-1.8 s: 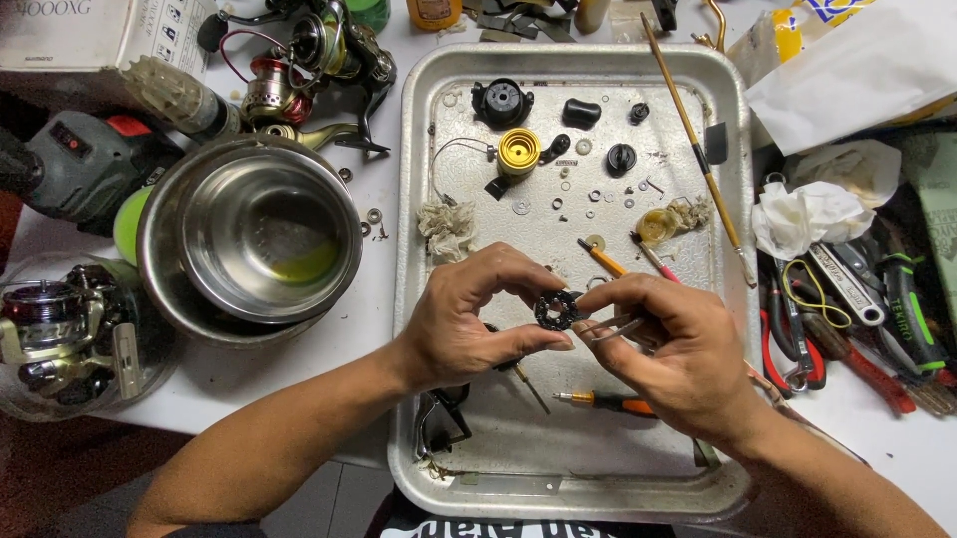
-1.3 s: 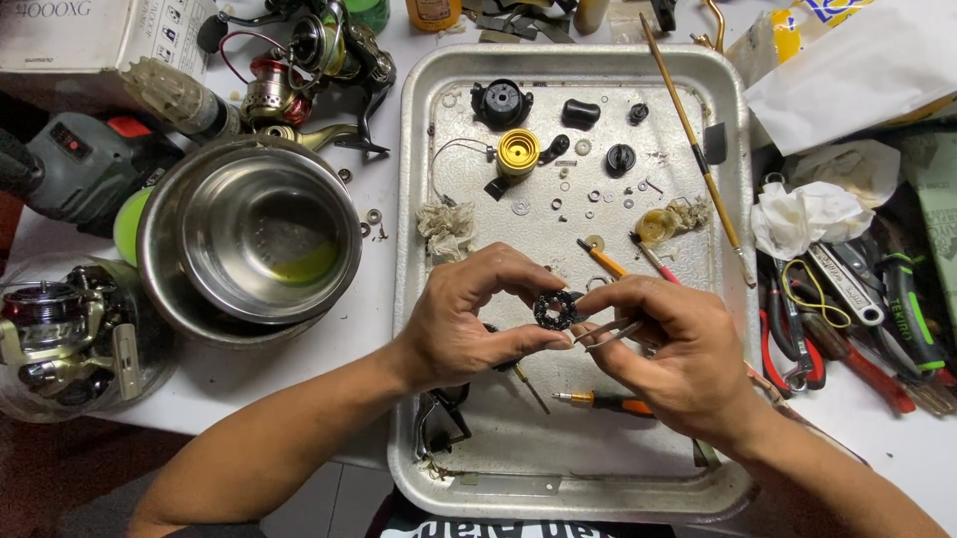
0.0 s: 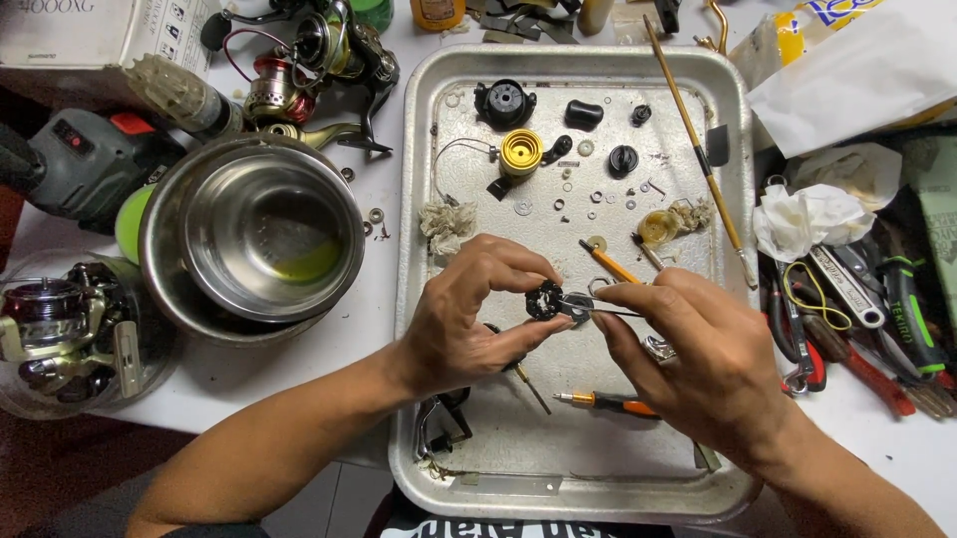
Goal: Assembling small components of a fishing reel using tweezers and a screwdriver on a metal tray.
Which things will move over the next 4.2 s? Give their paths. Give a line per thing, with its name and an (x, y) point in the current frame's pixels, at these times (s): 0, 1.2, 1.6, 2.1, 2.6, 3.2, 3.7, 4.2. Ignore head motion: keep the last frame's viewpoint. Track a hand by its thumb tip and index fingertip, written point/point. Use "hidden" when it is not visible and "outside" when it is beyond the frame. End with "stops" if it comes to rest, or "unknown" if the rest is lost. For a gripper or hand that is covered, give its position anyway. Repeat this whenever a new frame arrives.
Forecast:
round black roller clutch: (544, 300) (546, 306) (545, 307) (548, 309) (553, 319) (558, 317) (561, 309) (532, 268)
metal tweezers: (610, 311) (608, 314) (609, 315) (610, 314) (616, 323) (627, 320) (638, 293) (577, 318)
left hand: (567, 329)/(533, 289) (569, 338)/(533, 298) (567, 335)/(532, 296) (572, 338)/(538, 300) (571, 355)/(545, 307) (563, 356)/(567, 293) (559, 341)/(577, 283) (541, 299)/(531, 251)
right hand: (602, 319)/(604, 294) (598, 322)/(604, 304) (598, 322)/(604, 299) (600, 323)/(605, 305) (609, 331)/(614, 316) (632, 333)/(629, 303) (647, 313)/(649, 286) (579, 332)/(597, 319)

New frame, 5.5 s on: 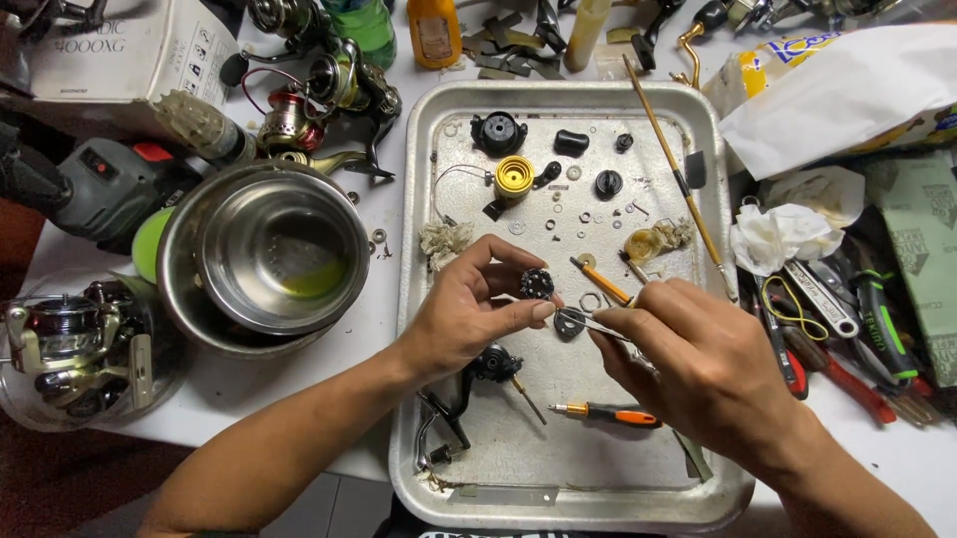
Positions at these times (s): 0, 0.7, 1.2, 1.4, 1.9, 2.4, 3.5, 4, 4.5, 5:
round black roller clutch: (535, 284) (530, 284) (527, 278) (526, 277) (527, 278) (542, 299) (550, 322) stops
left hand: (548, 314)/(540, 272) (541, 314)/(535, 269) (536, 304)/(533, 262) (535, 301)/(530, 262) (537, 303)/(532, 263) (555, 333)/(558, 281) (557, 342)/(565, 303) (557, 346)/(570, 306) stops
right hand: (595, 332)/(603, 321) (596, 339)/(597, 317) (590, 336)/(590, 310) (589, 335)/(589, 309) (590, 335)/(592, 311) (617, 340)/(613, 319) (608, 349)/(602, 334) stops

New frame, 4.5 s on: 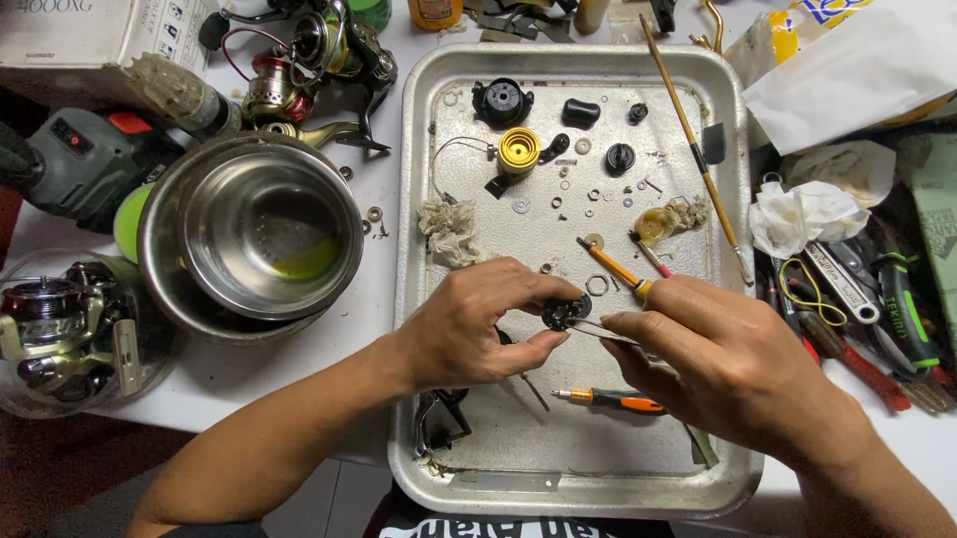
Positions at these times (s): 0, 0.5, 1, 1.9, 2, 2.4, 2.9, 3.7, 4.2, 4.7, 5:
round black roller clutch: (558, 312) (558, 312) (559, 314) (561, 309) (561, 307) (564, 314) (571, 338) (564, 361) (560, 384) (576, 364) (574, 374)
metal tweezers: (607, 332) (609, 332) (609, 332) (663, 291) (666, 268) (624, 305) (605, 340) (587, 360) (572, 395) (597, 361) (596, 377)
left hand: (563, 338)/(579, 294) (563, 338)/(579, 294) (564, 338)/(580, 294) (561, 337)/(578, 290) (557, 333)/(582, 281) (557, 340)/(584, 285) (559, 365)/(590, 317) (548, 394)/(584, 350) (546, 420)/(584, 378) (563, 411)/(593, 340) (559, 402)/(592, 348)
right hand: (620, 341)/(612, 324) (622, 342)/(613, 322) (622, 342)/(613, 322) (666, 307)/(664, 277) (666, 293)/(683, 257) (585, 353)/(599, 277) (584, 359)/(574, 316) (573, 379)/(559, 340) (572, 397)/(546, 374) (570, 389)/(578, 346) (570, 400)/(574, 353)

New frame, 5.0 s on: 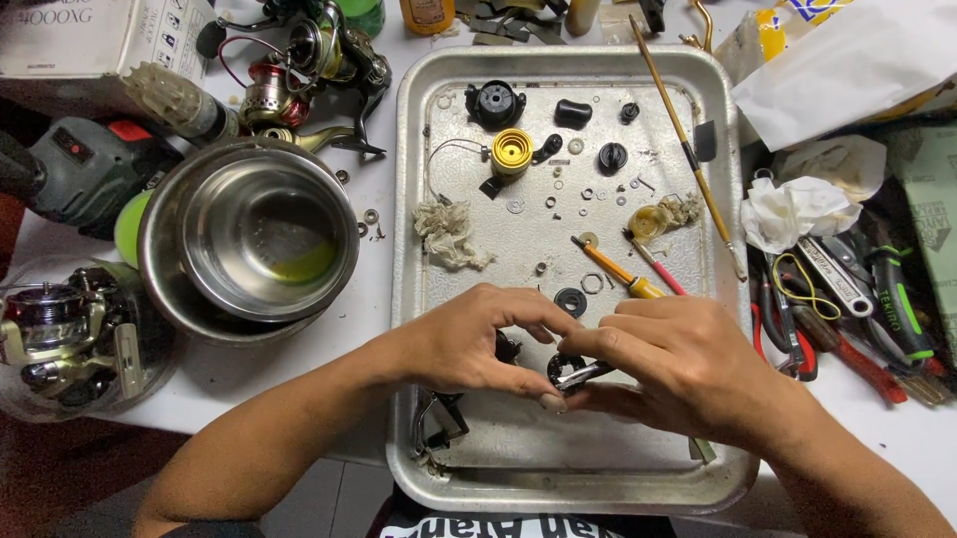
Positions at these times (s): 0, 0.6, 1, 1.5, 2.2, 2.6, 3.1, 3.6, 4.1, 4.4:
round black roller clutch: (567, 371) (565, 367) (552, 352) (549, 350) (543, 338) (544, 340) (546, 341) (539, 334) stops
metal tweezers: (588, 372) (590, 373) (636, 347) (614, 358) (593, 349) (594, 355) (593, 354) (605, 378) (593, 373) (586, 364)
left hand: (553, 398)/(585, 344) (553, 404)/(591, 347) (549, 386)/(579, 342) (549, 385)/(580, 339) (548, 375)/(573, 328) (549, 375)/(572, 327) (552, 377)/(576, 329) (541, 379)/(565, 318) (538, 380)/(556, 319) (540, 382)/(556, 320)
right hand: (563, 396)/(566, 349) (558, 393)/(558, 344) (646, 368)/(629, 324) (627, 367)/(606, 338) (615, 364)/(595, 334) (599, 367)/(581, 334) (601, 364)/(583, 335) (619, 394)/(599, 357) (609, 390)/(590, 357) (595, 378)/(587, 350)

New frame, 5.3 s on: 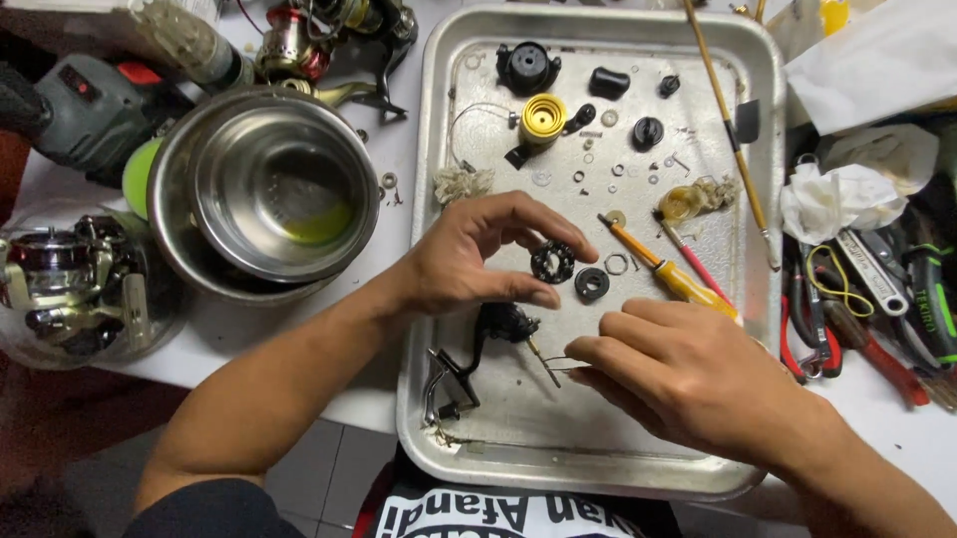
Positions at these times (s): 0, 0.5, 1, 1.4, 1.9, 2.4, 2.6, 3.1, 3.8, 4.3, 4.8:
round black roller clutch: (552, 262) (561, 264) (561, 253) (567, 231) (554, 225) (546, 220) (547, 219) (549, 227) (579, 267) stops
metal tweezers: (571, 363) (536, 382) (587, 327) (629, 278) (619, 277) (600, 268) (601, 268) (614, 275) (627, 294) (621, 289) (620, 288)
left hand: (555, 307)/(575, 247) (565, 308)/(580, 244) (563, 297)/(583, 235) (585, 272)/(588, 212) (576, 262)/(565, 209) (567, 247)/(557, 201) (567, 247)/(556, 201) (570, 256)/(561, 205) (593, 303)/(598, 240) stops
right hand: (575, 371)/(583, 355) (540, 383)/(560, 381) (592, 351)/(593, 322) (646, 303)/(650, 270) (627, 298)/(639, 265) (596, 288)/(614, 270) (600, 290)/(617, 272) (625, 288)/(620, 269) (631, 326)/(651, 293) (624, 315)/(642, 288) (625, 312)/(639, 282)

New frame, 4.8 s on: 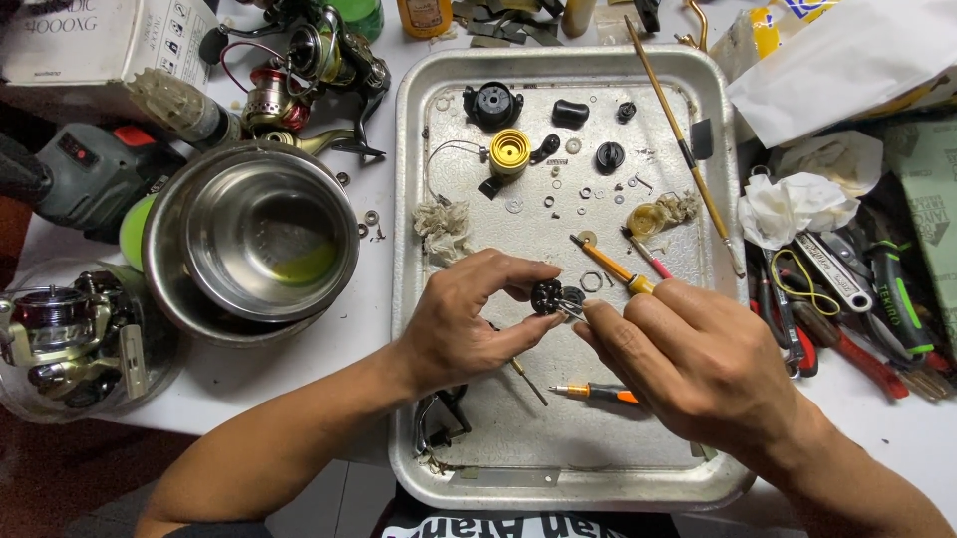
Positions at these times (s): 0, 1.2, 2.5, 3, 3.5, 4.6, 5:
round black roller clutch: (546, 296) (550, 299) (565, 358) stops
metal tweezers: (576, 311) (588, 319) (593, 363) (592, 364) (596, 360) (586, 374) (587, 376)
left hand: (557, 320)/(555, 272) (560, 330)/(564, 279) (551, 387)/(591, 339) (551, 385)/(591, 340) (557, 387)/(585, 343) (559, 394)/(583, 350) (559, 397)/(583, 352)
right hand: (583, 332)/(592, 304) (595, 342)/(600, 309) (613, 373)/(593, 350) (609, 373)/(596, 354) (616, 369)/(612, 350) (598, 394)/(606, 369) (595, 397)/(603, 366)

